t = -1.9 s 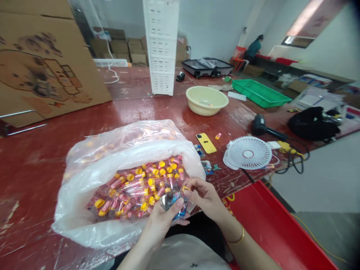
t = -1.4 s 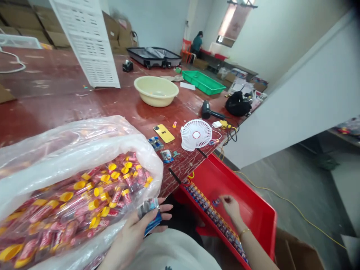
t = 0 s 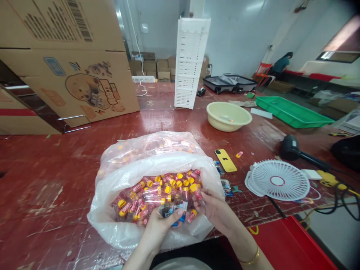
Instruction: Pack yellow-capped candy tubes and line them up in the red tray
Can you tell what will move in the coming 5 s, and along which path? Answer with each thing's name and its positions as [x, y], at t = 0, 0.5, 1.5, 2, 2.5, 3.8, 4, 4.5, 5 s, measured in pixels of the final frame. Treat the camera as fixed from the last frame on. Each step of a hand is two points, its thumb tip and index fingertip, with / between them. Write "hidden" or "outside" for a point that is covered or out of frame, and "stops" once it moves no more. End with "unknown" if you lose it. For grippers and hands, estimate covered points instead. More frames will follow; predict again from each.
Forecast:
stack of blue printed sleeves: [174, 212] [173, 212] [179, 214] [201, 264] [206, 266] [172, 219] [172, 218] [174, 218] [180, 216]
yellow-capped candy tube: [196, 196] [195, 200] [193, 210] [264, 230] outside hidden hidden hidden hidden
yellow-capped candy tube: hidden hidden hidden hidden hidden hidden [196, 208] [203, 196] [190, 214]
left hand: [184, 209]/[183, 215] [188, 216]/[182, 220] [191, 211]/[192, 206] [214, 260]/[216, 251] outside [181, 215]/[180, 215] [182, 214]/[180, 220] [190, 219]/[177, 224] [192, 207]/[194, 209]

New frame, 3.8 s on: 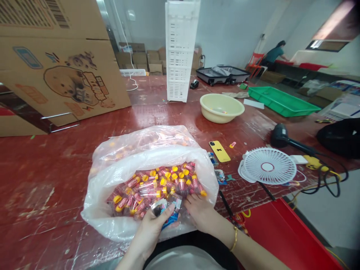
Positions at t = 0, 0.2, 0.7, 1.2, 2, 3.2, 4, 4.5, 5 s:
stack of blue printed sleeves: [166, 211] [166, 210] [169, 209] [174, 207] [185, 217] [162, 218] [169, 210] [173, 209] [172, 207]
yellow-capped candy tube: hidden [190, 198] [195, 186] [184, 204] [200, 207] hidden hidden hidden hidden
yellow-capped candy tube: hidden hidden hidden hidden hidden hidden [194, 190] [190, 196] [205, 198]
left hand: [175, 206]/[175, 206] [176, 205]/[175, 210] [184, 209]/[172, 215] [186, 197]/[189, 200] [193, 208]/[195, 207] [171, 210]/[173, 212] [184, 210]/[175, 214] [188, 205]/[186, 206] [180, 196]/[181, 198]
right hand: [190, 214]/[186, 209] [190, 202]/[184, 197] [196, 189]/[199, 180] [180, 237]/[183, 192] [203, 205]/[207, 201] [190, 192]/[183, 189] [192, 191]/[195, 184] [192, 187]/[198, 188] [192, 189]/[201, 191]

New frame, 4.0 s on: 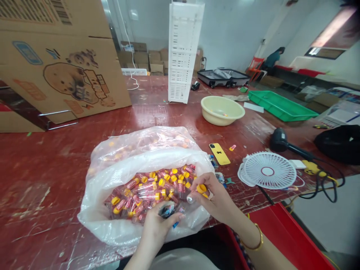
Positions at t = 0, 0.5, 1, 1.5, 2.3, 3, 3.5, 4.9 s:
stack of blue printed sleeves: [169, 213] [173, 213] [172, 210] [171, 217] [174, 216] [175, 207] [179, 208] hidden
yellow-capped candy tube: [196, 194] [191, 199] [206, 201] [205, 198] [197, 190] [186, 203] [194, 207] hidden
left hand: [184, 213]/[175, 217] [189, 209]/[187, 209] [181, 199]/[182, 201] [186, 211]/[184, 212] [191, 221]/[183, 225] [187, 199]/[189, 201] [193, 206]/[192, 203] unknown
right hand: [193, 194]/[197, 188] [194, 190]/[200, 191] [194, 193]/[202, 194] [195, 183]/[198, 189] [194, 185]/[196, 179] [183, 223]/[188, 195] [190, 224]/[194, 199] outside/[285, 257]

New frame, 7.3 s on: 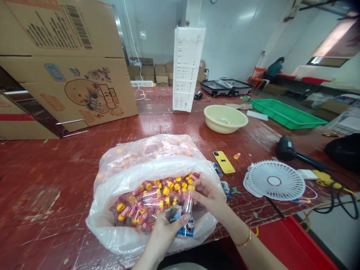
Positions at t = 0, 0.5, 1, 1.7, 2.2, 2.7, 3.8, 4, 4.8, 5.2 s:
stack of blue printed sleeves: [178, 220] [179, 218] [178, 209] [186, 218] [194, 237] [203, 257] [170, 225] [169, 226] [175, 219] [178, 223]
yellow-capped candy tube: [189, 202] [189, 203] [189, 211] [198, 210] outside hidden hidden hidden hidden hidden
yellow-capped candy tube: hidden hidden hidden hidden hidden hidden [183, 206] [180, 207] [189, 218] [192, 218]
left hand: [190, 215]/[188, 219] [189, 211]/[191, 214] [188, 200]/[193, 203] [199, 215]/[196, 213] unknown
right hand: [190, 191]/[194, 189] [191, 195]/[194, 192] [182, 233]/[187, 199] [200, 210]/[203, 207] outside outside [185, 211]/[185, 199] [182, 207]/[185, 198] unknown

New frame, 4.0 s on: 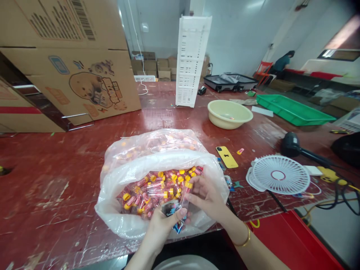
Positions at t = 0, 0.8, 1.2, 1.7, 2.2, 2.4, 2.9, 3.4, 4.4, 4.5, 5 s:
stack of blue printed sleeves: [174, 213] [180, 207] [183, 211] [189, 222] [194, 233] [197, 238] [149, 224] [166, 209] [171, 206] [172, 206] [178, 209]
yellow-capped candy tube: [185, 196] [193, 207] [196, 206] outside outside hidden hidden hidden hidden hidden hidden
yellow-capped candy tube: hidden hidden hidden hidden hidden hidden hidden [190, 190] [182, 208] [183, 208] [193, 208]
left hand: [188, 209]/[186, 212] [193, 206]/[192, 207] [199, 210]/[197, 208] unknown

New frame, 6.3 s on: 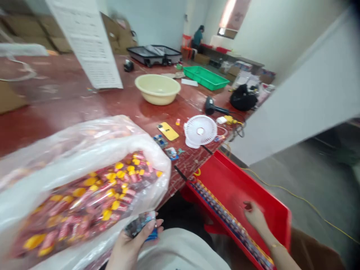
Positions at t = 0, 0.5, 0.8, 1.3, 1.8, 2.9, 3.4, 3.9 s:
stack of blue printed sleeves: [142, 227] [71, 256] [83, 241] [68, 249] [91, 234] [109, 218] [141, 231] [170, 242]
yellow-capped candy tube: hidden hidden [113, 201] [91, 194] [102, 205] [128, 205] [241, 201] [246, 234]
left hand: [154, 220]/[154, 216] [81, 239]/[94, 228] [98, 222]/[107, 218] [96, 233]/[91, 245] [110, 218]/[112, 223] [125, 211]/[129, 206] unknown
right hand: [242, 205]/[241, 203] [96, 207]/[88, 209] [117, 196]/[105, 196] [102, 189]/[96, 184] [102, 197]/[109, 192] [123, 231]/[127, 197] [240, 193]/[243, 198] [250, 223]/[250, 226]

